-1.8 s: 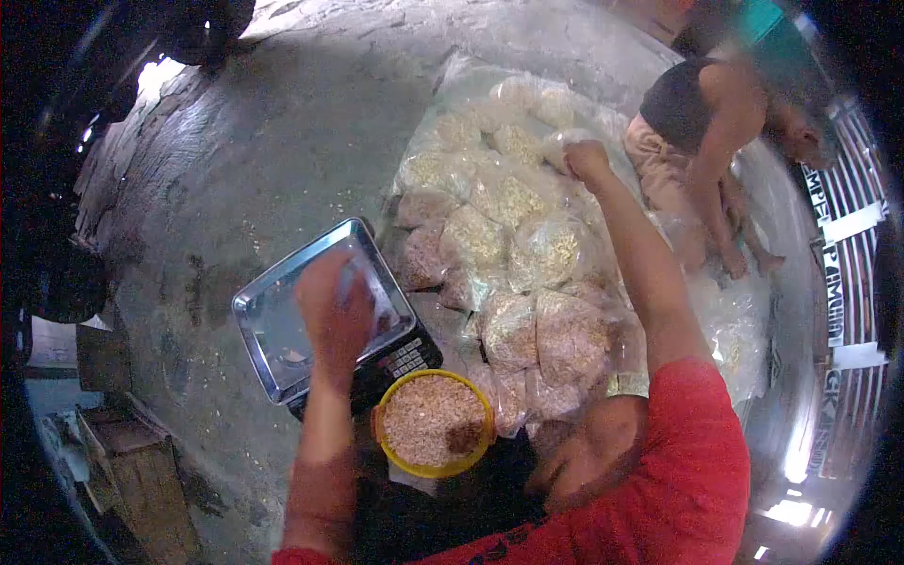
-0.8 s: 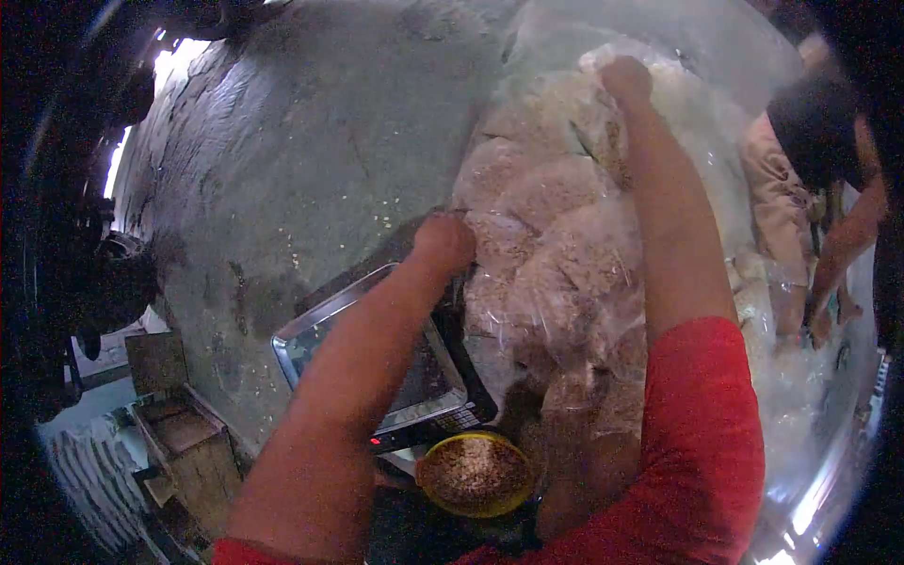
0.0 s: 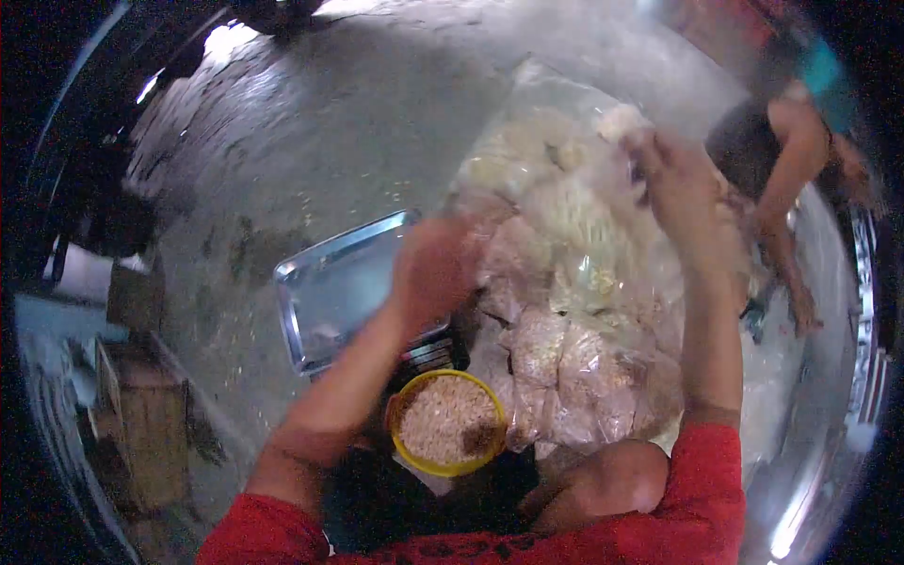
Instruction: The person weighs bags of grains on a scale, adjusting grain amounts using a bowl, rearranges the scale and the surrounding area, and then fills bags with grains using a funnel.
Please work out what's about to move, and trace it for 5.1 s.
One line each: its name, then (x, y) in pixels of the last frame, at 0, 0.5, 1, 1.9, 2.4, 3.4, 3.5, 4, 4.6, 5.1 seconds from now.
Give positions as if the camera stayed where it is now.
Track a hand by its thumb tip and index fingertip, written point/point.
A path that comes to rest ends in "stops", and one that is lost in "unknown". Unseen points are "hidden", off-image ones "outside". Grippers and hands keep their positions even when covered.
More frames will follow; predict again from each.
clear plastic bag of grains: (593, 219) (337, 288) (341, 297) (360, 292) (360, 292) (369, 289) (369, 289) (369, 289) (369, 289) (358, 293)
left hand: (480, 257)/(473, 238) (528, 504)/(529, 489) (517, 496)/(526, 488) (525, 505)/(533, 488) (524, 502)/(531, 489) (529, 502)/(529, 489) (536, 496)/(532, 484) (524, 504)/(525, 492) (504, 508)/(507, 493) (498, 509)/(505, 495)
right hand: (632, 134)/(626, 150) (348, 277)/(358, 272) (330, 345)/(325, 330) (372, 353)/(355, 331) (375, 346)/(346, 325) (436, 447)/(417, 435) (438, 438)/(419, 424) (433, 413)/(417, 394) (383, 357)/(359, 339) (363, 318)/(335, 302)

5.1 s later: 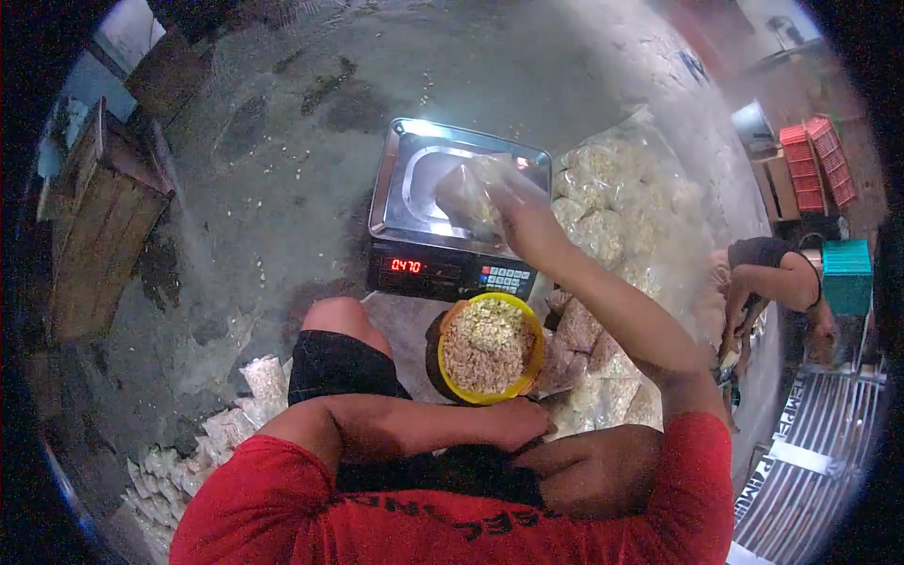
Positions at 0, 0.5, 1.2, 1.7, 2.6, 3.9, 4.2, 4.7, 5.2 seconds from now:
right hand: (506, 216)/(489, 187) (502, 200)/(491, 178) (513, 195)/(508, 180) (527, 200)/(520, 191) (532, 376)/(515, 356) (526, 381)/(509, 363) (528, 385)/(515, 367) (526, 395)/(516, 377) (533, 387)/(523, 369)

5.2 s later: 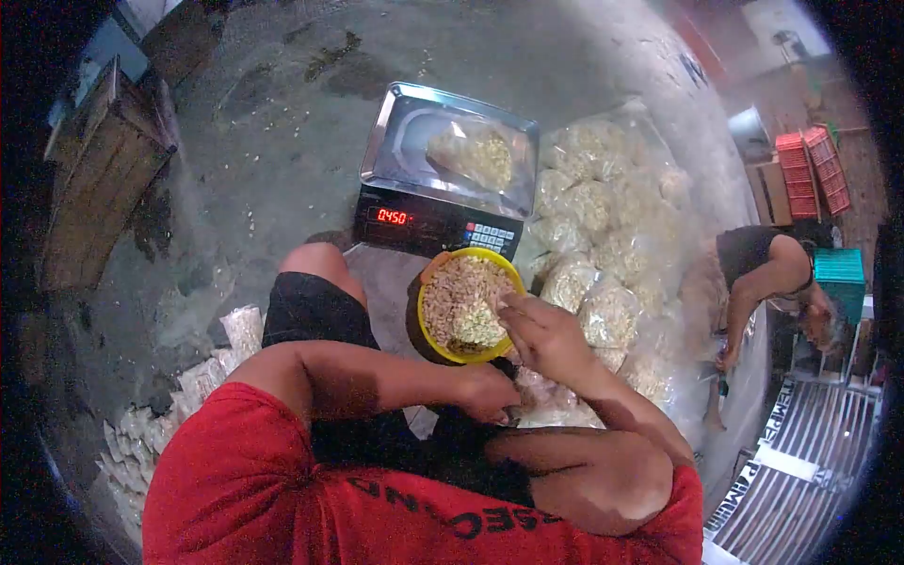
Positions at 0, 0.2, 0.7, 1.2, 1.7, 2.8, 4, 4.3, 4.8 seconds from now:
clear plastic bag of grains: (473, 155) (473, 155) (473, 155) (473, 155) (473, 155) (616, 165) hidden hidden hidden
left hand: (501, 422)/(510, 407) (508, 421)/(522, 407) (499, 412)/(511, 402) (504, 404)/(516, 399) (501, 406)/(517, 399) (513, 408)/(528, 398) (596, 238)/(592, 240) (552, 150)/(548, 147) (533, 142)/(532, 138)
right hand: (512, 332)/(502, 311) (512, 332)/(506, 312) (498, 319)/(487, 304) (500, 327)/(488, 313) (496, 324)/(481, 303) (676, 130)/(675, 124) (611, 267)/(604, 249) (699, 201)/(699, 200) (671, 169)/(672, 166)

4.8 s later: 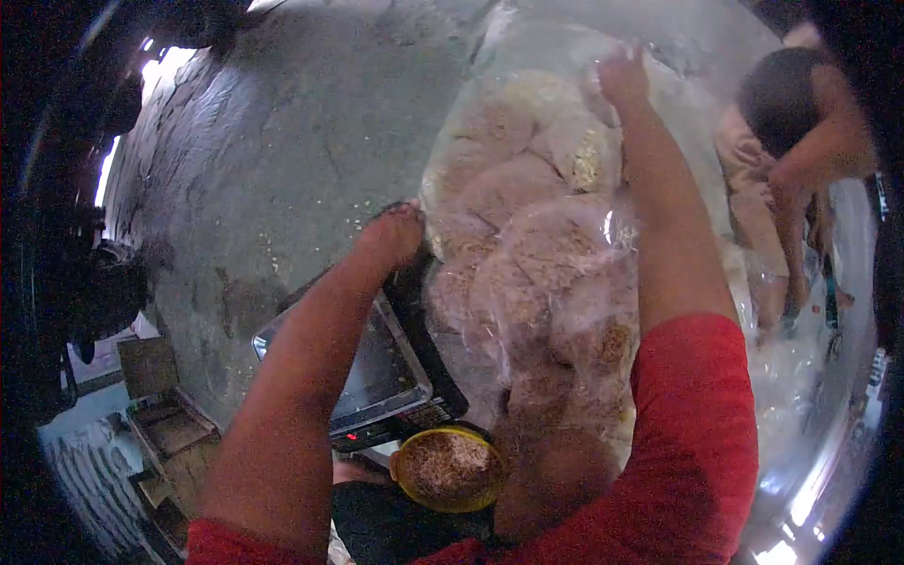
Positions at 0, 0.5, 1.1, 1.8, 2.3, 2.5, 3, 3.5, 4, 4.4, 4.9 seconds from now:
clear plastic bag of grains: (605, 78) (637, 88) outside outside (365, 552) (314, 476) (328, 451) (301, 519) (301, 519) (310, 430) (318, 415)
left hand: (411, 226)/(412, 211) (410, 228)/(412, 211) outside/(415, 558) outside outside/(325, 563) (280, 501)/(280, 491) (343, 495)/(341, 479) (340, 526)/(323, 510) (337, 522)/(321, 507) (332, 513)/(320, 500) (329, 509)/(318, 495)
right hand: (603, 71)/(603, 63) (692, 56)/(692, 41) (432, 554)/(427, 543) (421, 560)/(390, 546) (363, 531)/(368, 512) (336, 462)/(345, 446) (389, 446)/(394, 424) outside (403, 503)/(389, 481) (360, 407)/(346, 385) (341, 377)/(343, 362)

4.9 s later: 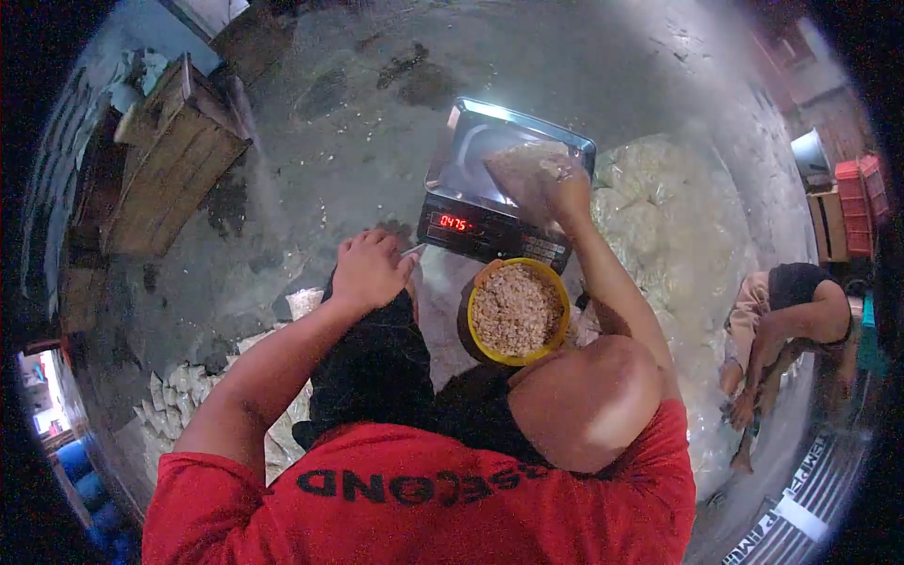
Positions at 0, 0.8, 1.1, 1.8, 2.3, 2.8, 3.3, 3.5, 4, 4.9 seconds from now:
right hand: (547, 174)/(547, 170) (574, 181)/(559, 176) (565, 265)/(554, 261) (530, 329)/(523, 312) (530, 329)/(531, 315) (537, 331)/(533, 314) (540, 326)/(533, 309) (537, 326)/(530, 311) (525, 328)/(519, 313) (529, 332)/(523, 317)

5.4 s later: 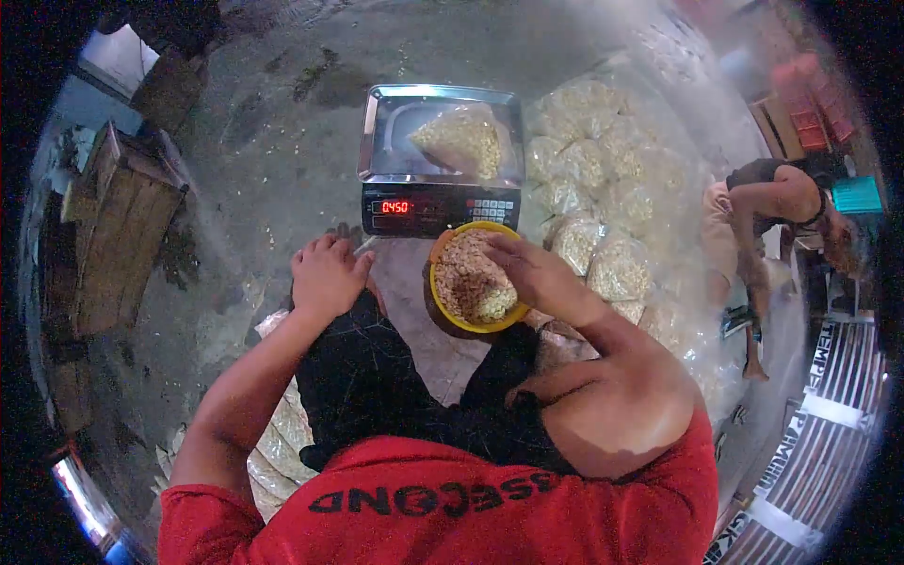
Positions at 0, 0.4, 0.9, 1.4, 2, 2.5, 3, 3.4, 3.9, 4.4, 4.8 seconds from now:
clear plastic bag of grains: (459, 140) (459, 140) (459, 140) (459, 140) (454, 123) (630, 104) hidden hidden hidden hidden hidden
right hand: (509, 276)/(490, 255) (506, 282)/(495, 267) (513, 276)/(508, 266) (489, 237)/(488, 214) (476, 123)/(472, 109) (691, 75)/(696, 73) (671, 146)/(674, 153) (658, 184)/(645, 150) (565, 294)/(533, 260) (558, 287)/(522, 252) (523, 308)/(491, 298)

